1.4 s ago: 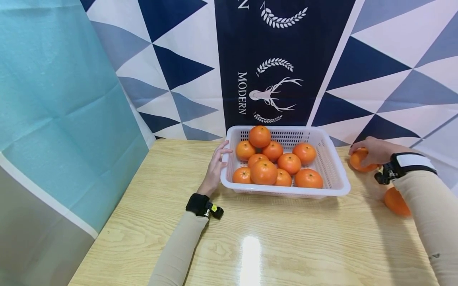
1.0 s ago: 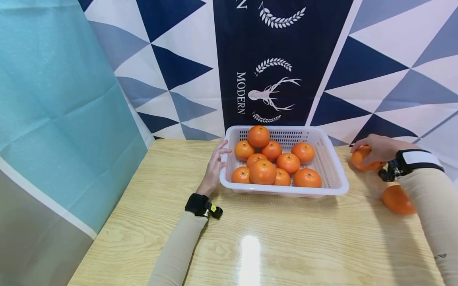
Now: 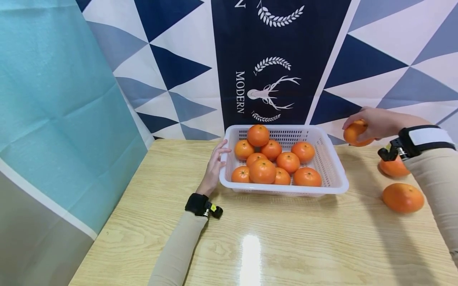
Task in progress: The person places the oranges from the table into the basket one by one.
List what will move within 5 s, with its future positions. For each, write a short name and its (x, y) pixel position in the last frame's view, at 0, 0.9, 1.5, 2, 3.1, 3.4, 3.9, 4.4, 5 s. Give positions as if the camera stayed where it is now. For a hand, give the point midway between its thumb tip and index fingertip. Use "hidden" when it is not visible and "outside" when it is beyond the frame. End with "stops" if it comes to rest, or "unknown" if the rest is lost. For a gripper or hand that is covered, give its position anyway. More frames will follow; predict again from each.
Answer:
orange: (358, 133) (315, 130) (296, 136) (289, 138) stops
right hand: (360, 137) (319, 135) (300, 140) (293, 142) (297, 140) (310, 136) (336, 131) (366, 134) (398, 140)

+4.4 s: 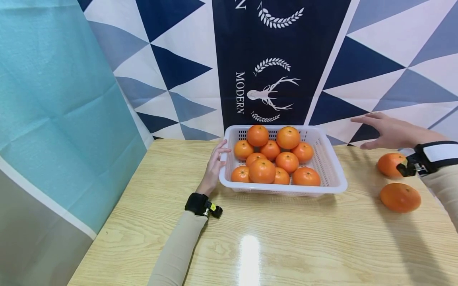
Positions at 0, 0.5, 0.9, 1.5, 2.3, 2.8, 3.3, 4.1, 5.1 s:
orange: (394, 165) (394, 165) (394, 165) (394, 165) (393, 166) hidden hidden (390, 136) (342, 134)
right hand: (364, 135) (395, 141) (398, 146) (391, 159) (392, 166) unknown

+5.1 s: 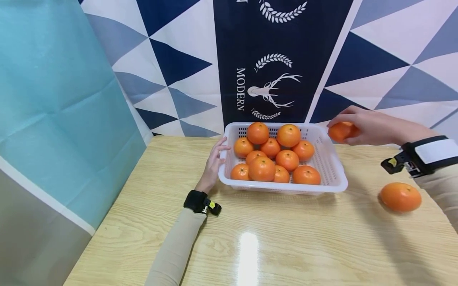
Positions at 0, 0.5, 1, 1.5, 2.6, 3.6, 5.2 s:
orange: (343, 132) (334, 131) (319, 138) (310, 153) stops
right hand: (346, 137) (337, 136) (323, 144) (313, 160) (314, 158) (356, 157) unknown

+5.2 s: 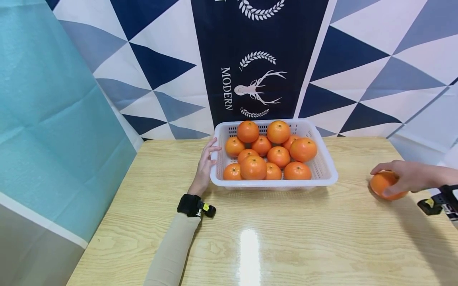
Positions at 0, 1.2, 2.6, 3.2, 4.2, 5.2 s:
orange: hidden (387, 168) (324, 149) (299, 156) (284, 167) (286, 168)

